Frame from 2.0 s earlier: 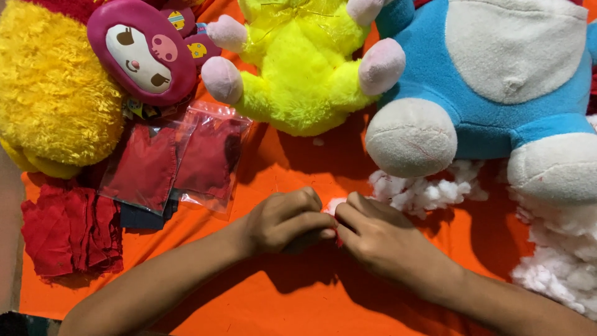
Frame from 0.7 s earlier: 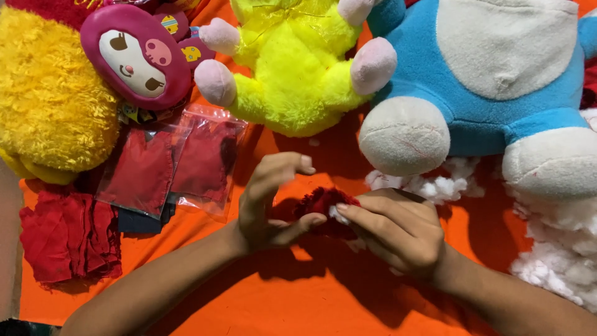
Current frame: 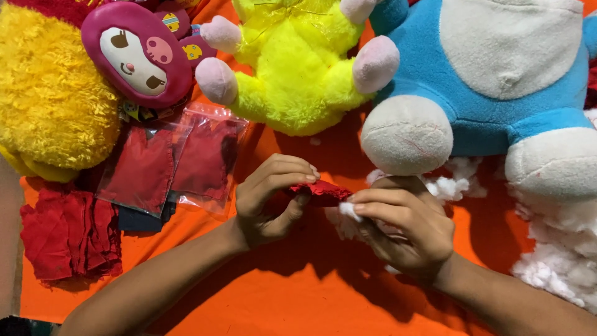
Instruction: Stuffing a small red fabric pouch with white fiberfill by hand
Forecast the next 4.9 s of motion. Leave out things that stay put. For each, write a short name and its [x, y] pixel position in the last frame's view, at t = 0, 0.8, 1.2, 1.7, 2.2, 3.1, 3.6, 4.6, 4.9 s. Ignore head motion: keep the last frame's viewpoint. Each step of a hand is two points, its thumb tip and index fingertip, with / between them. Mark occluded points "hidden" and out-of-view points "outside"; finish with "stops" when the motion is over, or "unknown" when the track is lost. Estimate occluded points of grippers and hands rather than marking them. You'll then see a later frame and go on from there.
small red fabric pouch: [319, 193] [324, 198] [321, 202] [328, 203] [321, 213] [317, 226] [314, 225] [320, 218] [323, 224]
small white fiberfill clump: [348, 212] [360, 218] [359, 208] [367, 211] [368, 213] hidden hidden hidden hidden
left hand: [304, 192]/[311, 181] [302, 198]/[314, 182] [302, 206]/[313, 185] [310, 214]/[322, 189] [309, 212]/[332, 196] [314, 223]/[338, 209] [314, 234]/[335, 210] [305, 228]/[335, 182] [296, 225]/[336, 195]
right hand: [354, 220]/[358, 208] [366, 227]/[374, 218] [355, 216]/[348, 201] [346, 210]/[357, 193] [341, 228]/[337, 218] [333, 234]/[333, 219] [336, 232]/[343, 232] [338, 229]/[344, 239] [334, 240]/[345, 242]

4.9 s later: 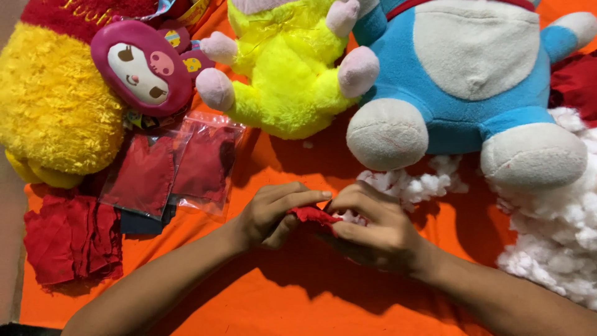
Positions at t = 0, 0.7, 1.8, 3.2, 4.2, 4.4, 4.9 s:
small red fabric pouch: [314, 217] [315, 212] [304, 208] [305, 210] [314, 212] [311, 205] [315, 214]
left hand: [289, 218]/[327, 191] [298, 211]/[318, 177] [305, 209]/[299, 199] [316, 219]/[314, 201] [312, 213]/[324, 204] [305, 212]/[316, 195] [309, 225]/[320, 198]
right hand: [324, 231]/[335, 235] [320, 236]/[326, 221] [356, 214]/[350, 205] [337, 219]/[340, 206] [333, 218]/[336, 209] [344, 224]/[327, 212] [336, 211]/[341, 214]

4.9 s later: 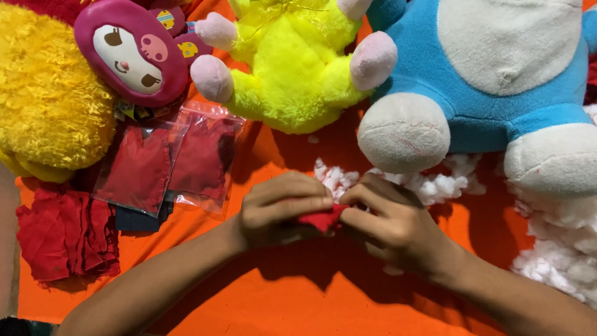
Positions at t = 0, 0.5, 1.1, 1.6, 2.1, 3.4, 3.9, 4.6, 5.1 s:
small red fabric pouch: [322, 218] [320, 208] [319, 213] [317, 211] [315, 210] [304, 217] [307, 210] [302, 214] [302, 217]
small white fiberfill clump: [334, 178] [334, 178] [334, 178] [334, 178] [334, 178] [334, 178] [334, 178] [320, 192] [320, 196]
left hand: [315, 232]/[328, 202] [324, 226]/[316, 195] [322, 228]/[322, 192] [322, 229]/[323, 190] [323, 226]/[320, 190] [328, 236]/[317, 214] [322, 223]/[317, 203] [324, 226]/[316, 176] [322, 233]/[317, 182]
right hand: [344, 215]/[349, 218] [347, 214]/[345, 210] [340, 228]/[349, 221] [344, 229]/[352, 230] [340, 234]/[341, 226] [362, 209]/[352, 212] [363, 219]/[370, 214] [344, 238]/[335, 226] [336, 223]/[339, 224]

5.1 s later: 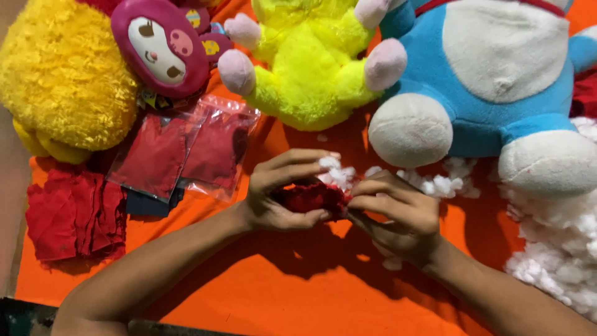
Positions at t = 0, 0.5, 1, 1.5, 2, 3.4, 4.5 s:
small red fabric pouch: [312, 200] [314, 205] [324, 209] [324, 202] [331, 212] [329, 207] [328, 212]
small white fiberfill clump: [336, 173] [338, 181] [343, 184] [340, 177] [333, 173] stops
left hand: [331, 215]/[329, 166] [336, 223]/[335, 177] [337, 221]/[341, 187] [329, 210]/[337, 183] [322, 215]/[337, 203] [309, 211]/[326, 195] [322, 213]/[332, 206]
right hand: [345, 207]/[347, 208] [345, 227]/[340, 213] [351, 215]/[352, 217] [352, 213]/[356, 217] [345, 214]/[349, 218] [372, 232]/[370, 219] [344, 220]/[349, 210]

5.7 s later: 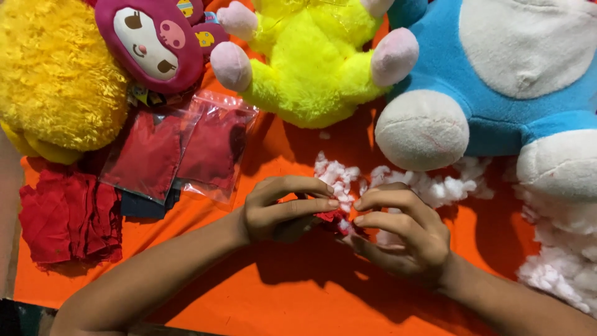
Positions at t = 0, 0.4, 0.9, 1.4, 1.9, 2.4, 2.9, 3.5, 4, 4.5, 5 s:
small red fabric pouch: [328, 218] [328, 224] [331, 214] [332, 225] [336, 231] [333, 228] [337, 229] [339, 223] [340, 214] [346, 226] [340, 214]
left hand: [311, 215]/[333, 203] [322, 222]/[335, 212] [312, 216]/[328, 202] [333, 222]/[342, 215] [323, 235]/[336, 215] [323, 237]/[326, 219] [313, 227]/[323, 216] [316, 219]/[333, 208] [326, 205]/[335, 201] [335, 220]/[346, 214] [325, 204]/[329, 198]
right hand: [349, 237]/[359, 221] [338, 230]/[335, 231] [354, 225]/[347, 215] [336, 236]/[361, 231] [344, 245]/[355, 239] [337, 241]/[338, 236] [363, 213]/[363, 207] [363, 197]/[358, 188] [376, 202]/[378, 190] [357, 201]/[354, 201] [404, 220]/[395, 205]

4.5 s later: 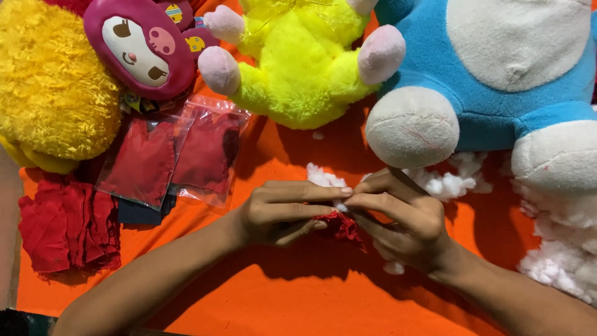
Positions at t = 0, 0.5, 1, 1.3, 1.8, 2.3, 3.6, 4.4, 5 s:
small red fabric pouch: [338, 226] [333, 214] [327, 212] [325, 209] [323, 214] [335, 214] [326, 226] [331, 223] [334, 220]
left hand: [327, 220]/[338, 214] [317, 205]/[322, 198] [312, 211]/[320, 200] [313, 208]/[320, 198] [312, 217]/[321, 203] [311, 215]/[316, 202] [327, 230]/[330, 216] [316, 226]/[324, 211] [318, 226]/[327, 213]
right hand: [349, 200]/[346, 200] [396, 218]/[388, 204] [350, 221]/[355, 206] [342, 237]/[345, 213] [343, 236]/[330, 201] [348, 227]/[367, 211] [338, 241]/[332, 232] [340, 245]/[355, 225] [369, 218]/[372, 211]

